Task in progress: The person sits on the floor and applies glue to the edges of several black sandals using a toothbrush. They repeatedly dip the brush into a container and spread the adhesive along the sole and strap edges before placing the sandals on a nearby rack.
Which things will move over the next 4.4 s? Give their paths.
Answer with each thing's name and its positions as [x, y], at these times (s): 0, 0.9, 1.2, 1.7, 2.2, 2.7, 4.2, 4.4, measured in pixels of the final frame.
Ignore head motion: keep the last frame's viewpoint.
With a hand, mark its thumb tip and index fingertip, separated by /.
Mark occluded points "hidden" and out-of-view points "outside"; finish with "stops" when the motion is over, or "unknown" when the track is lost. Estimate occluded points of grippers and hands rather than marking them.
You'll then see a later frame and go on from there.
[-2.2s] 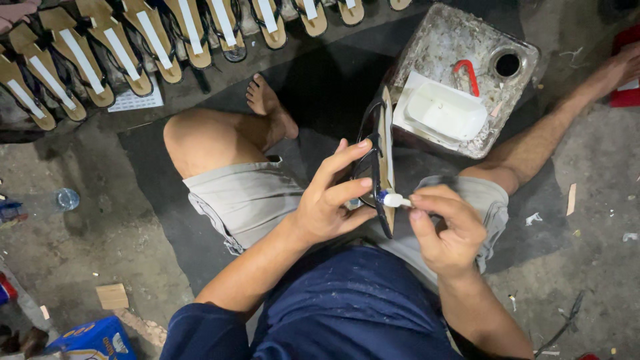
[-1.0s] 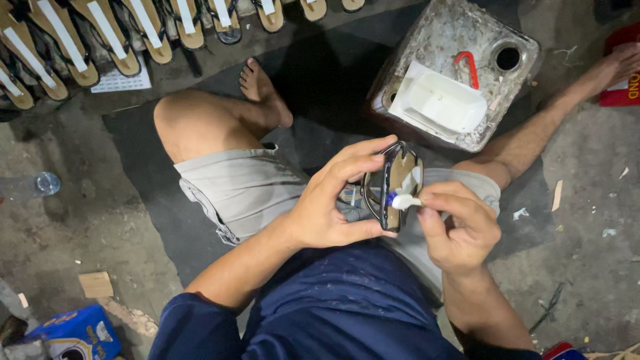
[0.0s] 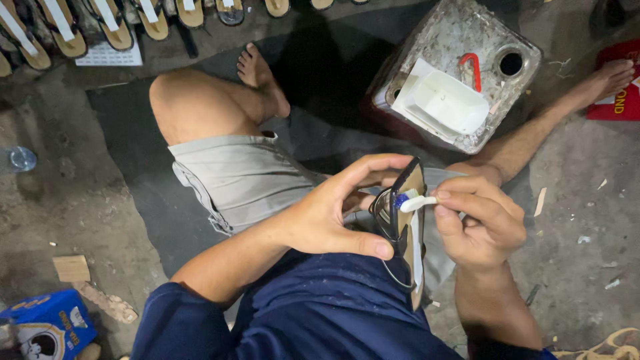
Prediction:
white and blue toothbrush: [430, 201] [437, 227] [439, 223] [430, 204] [477, 213] [458, 130] [447, 158] [435, 168]
black sandal with tan underside: [408, 230] [405, 243] [405, 239] [395, 228] [375, 134] [384, 96] [417, 145] [417, 130]
left hand: [388, 254]/[407, 160] [372, 228]/[399, 147] [377, 228]/[401, 146] [350, 214]/[384, 139] [324, 138]/[350, 101] [352, 142]/[366, 124] [372, 178]/[386, 176] [369, 173]/[385, 170]
right hand: [437, 200]/[447, 193] [445, 218]/[447, 217] [452, 219]/[456, 214] [446, 207]/[449, 199] [413, 226]/[416, 203] [460, 148]/[463, 138] [457, 162]/[465, 156] [444, 172]/[453, 165]

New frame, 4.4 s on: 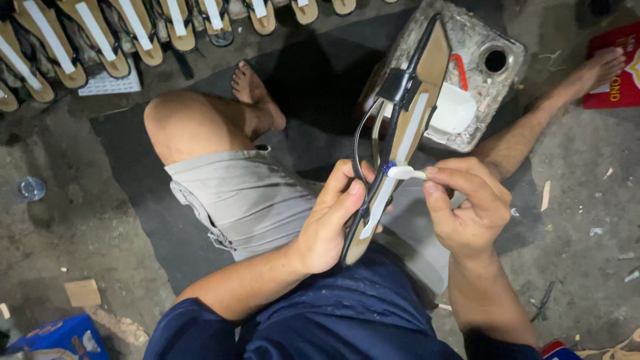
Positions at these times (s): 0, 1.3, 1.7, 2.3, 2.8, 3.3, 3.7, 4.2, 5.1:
white and blue toothbrush: [420, 174] [397, 206] [407, 202] [400, 214] [429, 273] [487, 193] [475, 122] [463, 108] [391, 210]
black sandal with tan underside: [398, 140] [366, 127] [382, 131] [375, 135] [363, 133] [399, 139] [383, 150] [344, 131] [376, 150]
left hand: [356, 183]/[372, 180] [342, 171]/[355, 161] [354, 180]/[367, 171] [348, 172]/[362, 165] [343, 158]/[355, 151] [390, 182]/[379, 152] [389, 181]/[367, 147] [358, 166]/[337, 143] [370, 189]/[358, 183]
right hand: [429, 177]/[436, 170] [409, 211]/[412, 203] [418, 206]/[422, 198] [407, 216]/[414, 210] [384, 247]/[410, 225] [428, 169]/[452, 167] [465, 129]/[476, 117] [478, 130]/[478, 121] [397, 215]/[400, 205]

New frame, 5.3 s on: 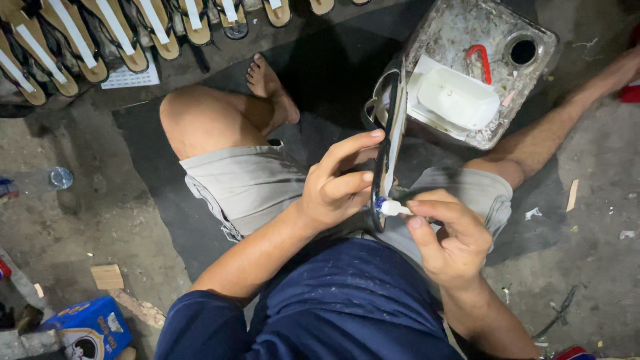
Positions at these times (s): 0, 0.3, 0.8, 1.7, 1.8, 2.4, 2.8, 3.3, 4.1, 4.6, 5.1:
white and blue toothbrush: [404, 210] [407, 213] [434, 184] [451, 182] [459, 161] [443, 166] [441, 172] [434, 176] [424, 175] [476, 98] [504, 156]
black sandal with tan underside: [390, 145] [392, 151] [410, 195] [400, 195] [386, 181] [378, 201] [377, 204] [387, 200] [392, 186] [369, 179] [368, 177]
left hand: [384, 182]/[369, 172] [390, 188]/[371, 162] [399, 233]/[393, 159] [386, 198]/[401, 133] [373, 175]/[398, 128] [371, 183]/[401, 136] [373, 182]/[401, 137] [375, 170]/[401, 133] [369, 156]/[394, 121] [347, 133]/[377, 115] [346, 130]/[380, 126]
right hand: [412, 215]/[415, 205] [414, 217]/[418, 208] [440, 191]/[446, 180] [458, 184]/[464, 175] [464, 170]/[470, 160] [456, 169]/[462, 164] [454, 172]/[462, 165] [449, 176]/[457, 171] [438, 176]/[444, 173] [486, 110]/[487, 106] [510, 164]/[518, 153]

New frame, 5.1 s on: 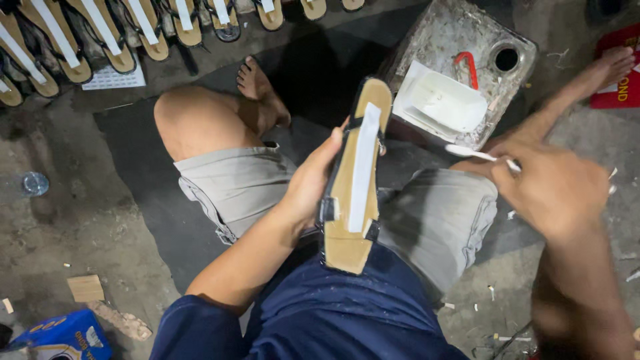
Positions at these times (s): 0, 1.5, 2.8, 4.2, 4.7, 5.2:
white and blue toothbrush: [485, 156] [401, 223] [591, 21] [481, 77] [479, 97] [465, 110]
black sandal with tan underside: [358, 178] [384, 170] [390, 129] hidden hidden outside
left hand: [336, 131]/[369, 127] [362, 145]/[383, 116] [347, 259]/[356, 215] unknown
right hand: [491, 164]/[498, 152] [409, 219]/[414, 215] [500, 74]/[503, 84] [437, 98]/[453, 89] [432, 113]/[448, 107] [427, 128]/[440, 126]

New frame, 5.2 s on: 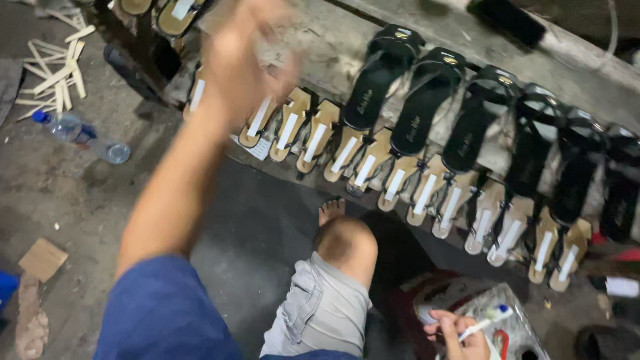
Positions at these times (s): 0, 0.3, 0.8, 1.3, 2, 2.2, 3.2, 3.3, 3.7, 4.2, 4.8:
white and blue toothbrush: [480, 325] [453, 332] outside outside outside outside outside outside [501, 353] [566, 354] outside
black sandal with tan underside: [380, 78] [380, 78] [380, 78] hidden hidden hidden [477, 234] [470, 247] [430, 273] [443, 292] [470, 277]
right hand: [446, 316]/[455, 323] [437, 341]/[439, 334] outside outside outside outside outside outside outside outside outside

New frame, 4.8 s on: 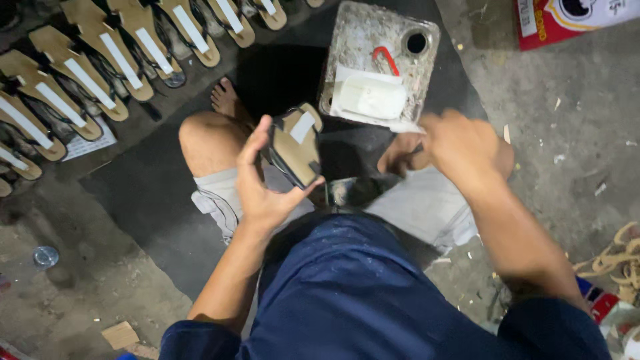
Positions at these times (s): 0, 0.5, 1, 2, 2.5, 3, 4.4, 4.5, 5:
white and blue toothbrush: [412, 128] [364, 173] [374, 171] [375, 190] [380, 194] [386, 199] [366, 168] [367, 164] [368, 179]
black sandal with tan underside: [294, 145] [320, 174] [312, 183] [333, 203] [336, 210] [313, 227] [286, 256] [288, 257] [274, 261]
left hand: [320, 178]/[268, 132] [342, 197]/[326, 173] [351, 202]/[331, 182] [355, 227]/[331, 176] [359, 239]/[332, 168] [360, 247]/[334, 154] [296, 188]/[322, 128] [299, 190]/[323, 129] [296, 195]/[319, 135]
right hand: [424, 133]/[423, 124] [378, 183]/[376, 172] [384, 179]/[385, 171] [384, 194]/[387, 186] [390, 194]/[392, 188] [395, 198]/[398, 191] [381, 172]/[384, 164] [379, 168]/[380, 161] [383, 179]/[382, 171]

